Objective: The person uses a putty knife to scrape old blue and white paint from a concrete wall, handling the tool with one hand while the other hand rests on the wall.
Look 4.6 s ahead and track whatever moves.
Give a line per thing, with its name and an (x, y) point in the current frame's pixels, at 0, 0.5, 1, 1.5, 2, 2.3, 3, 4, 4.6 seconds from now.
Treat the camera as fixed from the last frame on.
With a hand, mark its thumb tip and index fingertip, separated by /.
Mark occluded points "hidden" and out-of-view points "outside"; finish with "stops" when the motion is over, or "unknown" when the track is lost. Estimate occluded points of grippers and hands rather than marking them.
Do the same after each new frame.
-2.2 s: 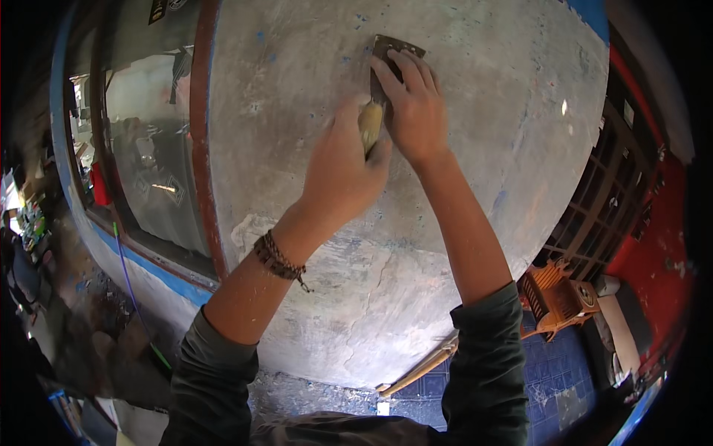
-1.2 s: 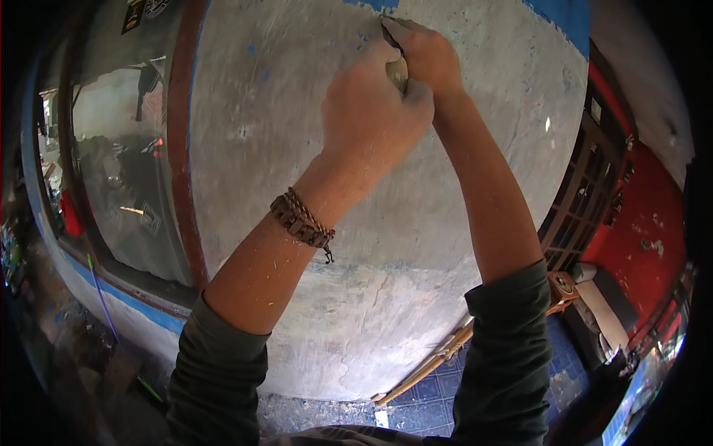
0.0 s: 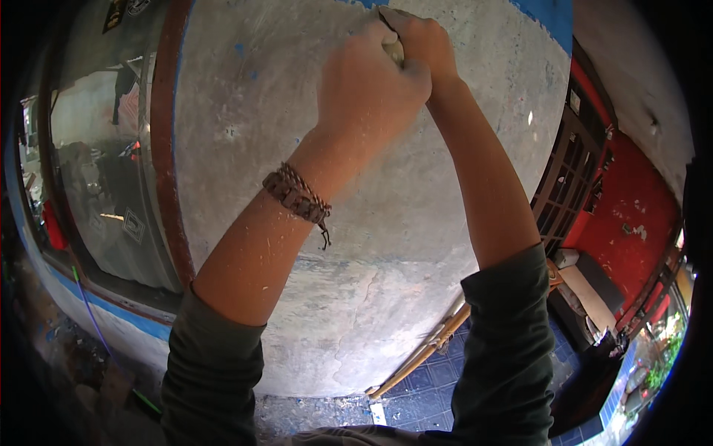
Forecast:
metal putty knife with wooden handle: (393, 43) (392, 59) (413, 24) (411, 60) (408, 35) (414, 14) outside (434, 11) outside
left hand: (409, 66)/(395, 48) (406, 72)/(394, 58) (427, 47)/(408, 41) (429, 76)/(412, 61) (418, 59)/(402, 50) (432, 44)/(415, 35) (435, 14)/(417, 11) (446, 26)/(430, 22) (437, 2)/outside
right hand: (386, 39)/(390, 27) (385, 45)/(380, 25) (389, 37)/(385, 20) (392, 44)/(393, 28) (391, 32)/(389, 19) (392, 27)/(384, 14) outside (412, 6)/outside outside

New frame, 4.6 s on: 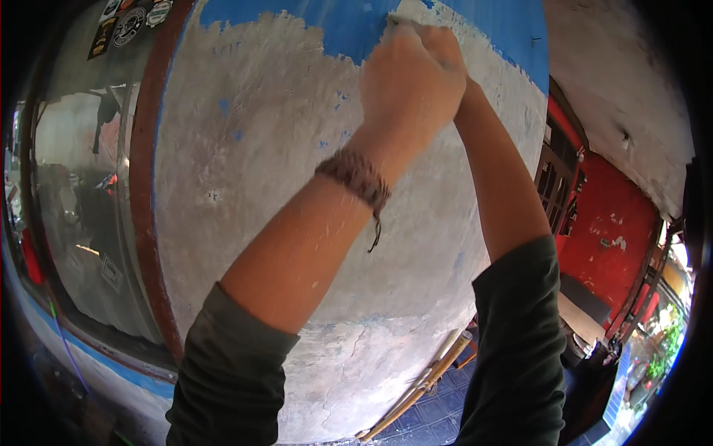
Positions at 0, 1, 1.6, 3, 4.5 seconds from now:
metal putty knife with wooden handle: (414, 37) (417, 14) (423, 34) (416, 34) (423, 34)
left hand: (429, 60)/(414, 57) (436, 36)/(418, 38) (434, 59)/(424, 55) (425, 56)/(414, 47) (437, 46)/(423, 42)
right hand: (398, 44)/(389, 25) (400, 32)/(394, 11) (408, 39)/(401, 18) (406, 36)/(406, 24) (405, 30)/(399, 7)

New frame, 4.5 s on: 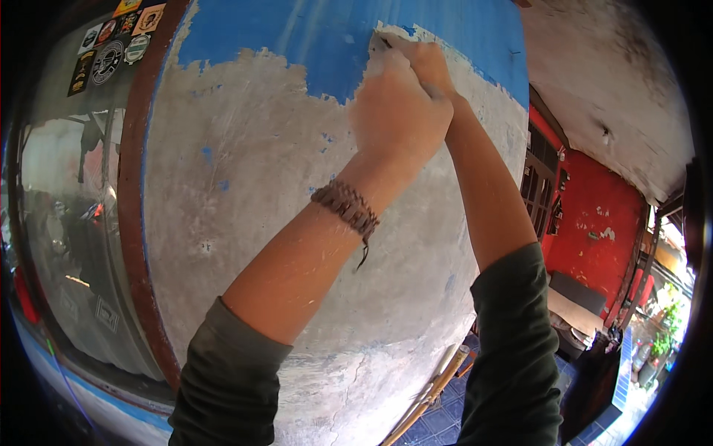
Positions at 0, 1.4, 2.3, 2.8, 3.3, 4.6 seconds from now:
metal putty knife with wooden handle: (403, 61) outside outside (392, 244) (377, 167) (375, 162)
left hand: (419, 78)/(405, 73) outside outside (384, 252)/(419, 226) (375, 163)/(392, 141) (395, 149)/(393, 142)
right hand: (384, 55)/(377, 31) outside outside (386, 298)/(409, 261) (381, 199)/(386, 183) (374, 178)/(382, 176)

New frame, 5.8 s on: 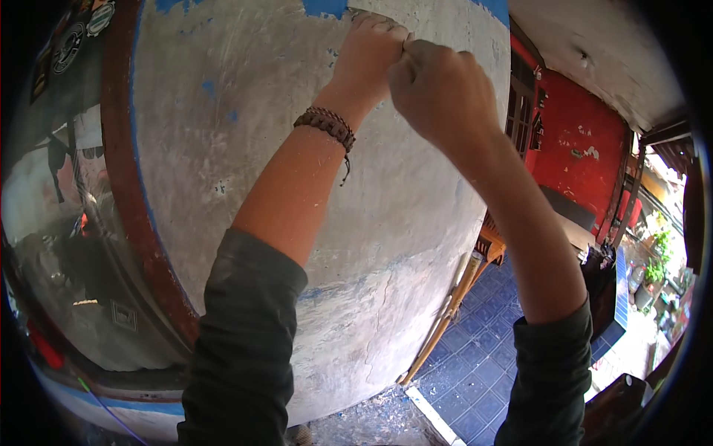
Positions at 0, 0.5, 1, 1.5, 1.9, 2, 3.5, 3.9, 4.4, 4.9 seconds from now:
metal putty knife with wooden handle: (400, 47) (397, 12) outside (409, 26) (412, 24) (409, 23) (399, 3) (405, 18) (399, 11) (398, 22)
left hand: (405, 38)/(401, 34) (404, 23)/(398, 16) (410, 7)/(399, 10) (423, 25)/(409, 26) (420, 23)/(409, 27) (419, 23)/(410, 25) (414, 11)/(404, 14) (417, 16)/(407, 17) (413, 13)/(407, 11) (410, 18)/(402, 19)
right hand: (413, 50)/(421, 60) (405, 22)/(413, 32) outside/(419, 6) (415, 29)/(424, 34) (421, 29)/(426, 30) (412, 31)/(420, 40) (407, 10)/(419, 25) (405, 26)/(416, 35) (403, 24)/(412, 30) (404, 35)/(411, 38)

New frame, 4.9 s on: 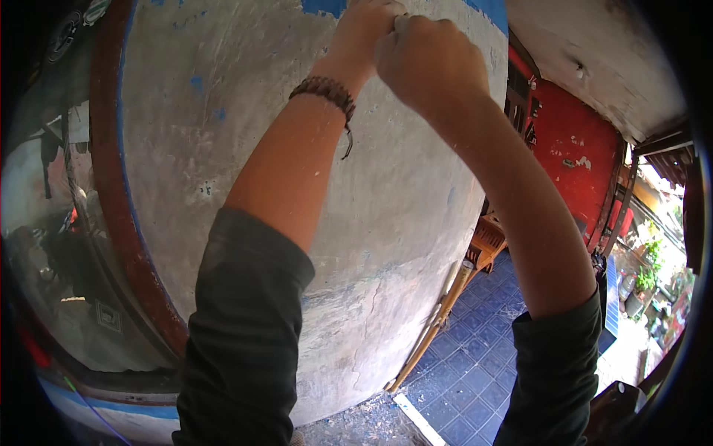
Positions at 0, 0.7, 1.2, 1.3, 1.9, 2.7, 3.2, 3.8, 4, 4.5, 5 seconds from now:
metal putty knife with wooden handle: (396, 22) (390, 26) (409, 8) outside hidden hidden (361, 296) (324, 409) (337, 390) (349, 386) (335, 382)
left hand: (409, 19)/(400, 20) (408, 22)/(396, 24) (419, 10)/(407, 14) outside/(403, 0) outside outside (368, 294)/(370, 281) (320, 406)/(329, 394) (332, 389)/(346, 374) (313, 364)/(329, 339) (261, 356)/(253, 333)
right hand: (402, 35)/(408, 38) (392, 29)/(402, 34) (409, 9)/(421, 25) outside/(421, 7) outside outside (356, 329)/(372, 304) (340, 423)/(339, 413) (353, 408)/(350, 393) (368, 402)/(358, 391) (351, 395)/(338, 387)

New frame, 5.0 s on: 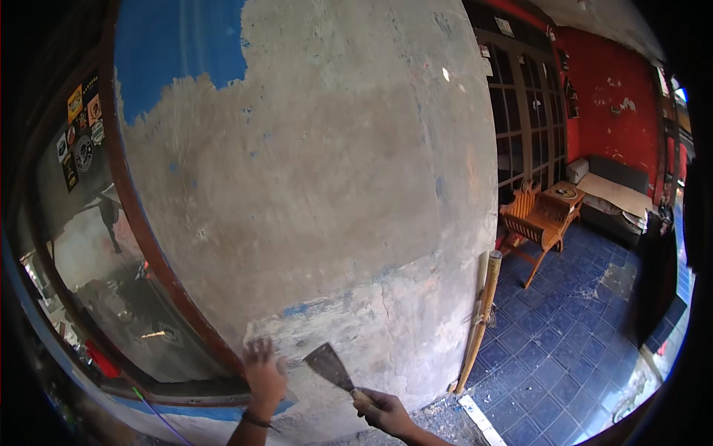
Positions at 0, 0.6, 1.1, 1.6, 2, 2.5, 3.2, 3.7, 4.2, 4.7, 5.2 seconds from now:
metal putty knife with wooden handle: (345, 384) (387, 283) (354, 282) (336, 301) (361, 357) (358, 357) (361, 344) (362, 345) (362, 345) (365, 373) (404, 358)
left hand: (284, 359)/(277, 340) (224, 227)/(199, 195) (205, 222)/(182, 192) unknown
right hand: (355, 397)/(352, 389) (371, 317)/(365, 297) (354, 299)/(348, 301) (343, 321)/(338, 324) (362, 371)/(363, 367) (364, 369)/(368, 351) (378, 358)/(371, 338) (376, 359)/(370, 340) (376, 353)/(370, 340) (376, 387)/(375, 371) (404, 381)/(412, 357)

